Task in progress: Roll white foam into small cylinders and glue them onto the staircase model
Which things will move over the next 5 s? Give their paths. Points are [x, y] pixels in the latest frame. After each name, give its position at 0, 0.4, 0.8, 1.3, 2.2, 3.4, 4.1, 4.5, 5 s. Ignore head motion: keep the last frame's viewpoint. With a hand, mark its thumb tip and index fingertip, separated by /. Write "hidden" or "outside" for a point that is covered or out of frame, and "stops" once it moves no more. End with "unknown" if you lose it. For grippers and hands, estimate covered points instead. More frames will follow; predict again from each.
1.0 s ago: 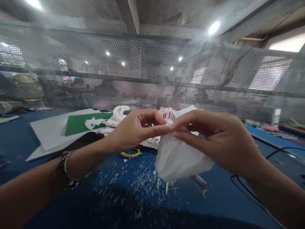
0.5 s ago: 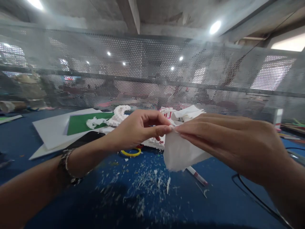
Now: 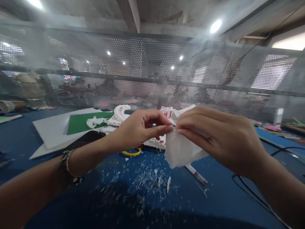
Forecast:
white tissue sheet: [182, 149] [180, 148] [179, 161] [175, 163] [174, 145] [174, 142] [177, 150] [173, 151] [177, 151]
left hand: [173, 130]/[172, 132] [173, 132]/[172, 134] [178, 135]/[169, 134] [178, 132]/[169, 128] [174, 127]/[176, 124] [176, 130]/[182, 128] [175, 125]/[180, 129] [174, 127]/[175, 132] [178, 128]/[181, 131]
right hand: [181, 131]/[178, 133] [176, 127]/[178, 132] [175, 129]/[177, 134] [172, 133]/[178, 133] [179, 131]/[179, 133] [176, 127]/[181, 132] [183, 132]/[174, 128] [184, 139]/[172, 140] [180, 129]/[180, 135]

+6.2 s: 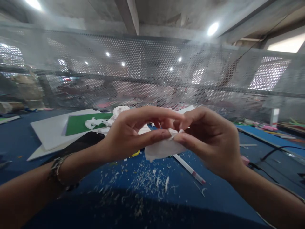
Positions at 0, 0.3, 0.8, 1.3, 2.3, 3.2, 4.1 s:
white tissue sheet: [165, 147] [164, 142] [167, 130] [169, 128] [162, 123] [153, 166] [151, 169]
left hand: [171, 136]/[185, 124] [170, 138]/[183, 110] [166, 126]/[165, 126] [170, 134]/[172, 131] [159, 128]/[161, 127] [148, 180]/[144, 185] [152, 179]/[149, 175]
right hand: [171, 138]/[182, 134] [176, 139]/[181, 141] [172, 127]/[174, 130] [172, 129]/[173, 133] [164, 128]/[163, 123] [166, 184]/[157, 177] [155, 176]/[155, 180]

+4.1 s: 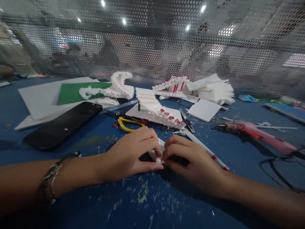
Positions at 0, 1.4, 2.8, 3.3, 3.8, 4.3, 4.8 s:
white tissue sheet: [159, 151] [161, 156] [169, 139] stops
left hand: [161, 164]/[156, 159] [151, 164]/[165, 153] [154, 174]/[153, 168] [153, 166]/[155, 171] [156, 166]/[148, 172] [155, 162]/[150, 167] [153, 169]/[160, 171]
right hand: [164, 160]/[164, 166] [171, 154]/[168, 161] [166, 173]/[160, 169] [166, 166]/[163, 171] [162, 166]/[168, 173] [163, 164]/[167, 169] [169, 178]/[168, 172]

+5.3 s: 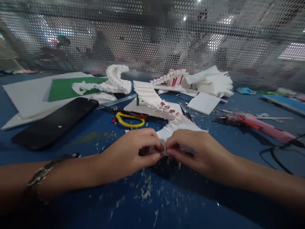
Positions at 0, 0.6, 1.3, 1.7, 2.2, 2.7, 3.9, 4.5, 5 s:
white tissue sheet: [166, 135] [163, 145] [163, 143] [162, 143] [164, 142] [164, 146] [163, 152] [164, 152] [158, 153]
left hand: [160, 153]/[161, 157] [162, 146]/[159, 154] [160, 147]/[167, 149] [159, 148]/[161, 159] [159, 155]/[162, 163] [161, 152]/[166, 155] [164, 158]/[163, 160] [164, 159]/[169, 157] [162, 147]/[162, 150]
right hand: [169, 150]/[169, 154] [168, 156]/[162, 155] [173, 152]/[163, 153] [170, 151]/[166, 153] [166, 153]/[170, 156] [167, 151]/[169, 153] [165, 156]/[163, 157] [166, 153]/[169, 152] [174, 146]/[168, 152]

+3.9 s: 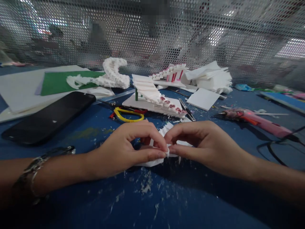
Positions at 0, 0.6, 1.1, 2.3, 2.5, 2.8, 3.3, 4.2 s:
white tissue sheet: [164, 146] [165, 146] [159, 147] [156, 158] [157, 161] [156, 162] stops
left hand: [165, 153]/[164, 154] [165, 154]/[171, 151] [163, 142]/[162, 145] [160, 144]/[160, 151] [162, 146]/[161, 155] [165, 148]/[162, 154] [162, 141]/[159, 156] [164, 142]/[163, 148]
right hand: [166, 150]/[164, 151] [167, 147]/[170, 146] [176, 140]/[170, 146] [166, 149]/[166, 152] [166, 147]/[167, 150] [168, 145]/[169, 148] [170, 143]/[168, 144] [166, 141]/[169, 150]

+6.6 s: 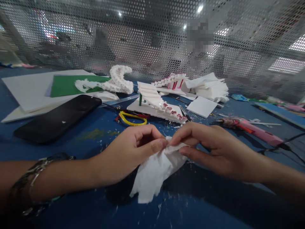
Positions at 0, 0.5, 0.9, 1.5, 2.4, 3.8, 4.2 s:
white tissue sheet: [157, 168] [157, 171] [156, 171] [159, 165] [169, 155] [171, 155] [171, 165]
left hand: [169, 142]/[163, 150] [168, 146]/[164, 155] [169, 150]/[167, 156] [172, 151]/[171, 150] [165, 141]/[174, 130] [173, 156]/[172, 131] [168, 148]/[167, 147]
right hand: [179, 152]/[172, 149] [174, 155]/[174, 153] [168, 155]/[175, 156] [172, 148]/[174, 148] [175, 143]/[179, 146] [174, 139]/[181, 144] [174, 141]/[182, 147]

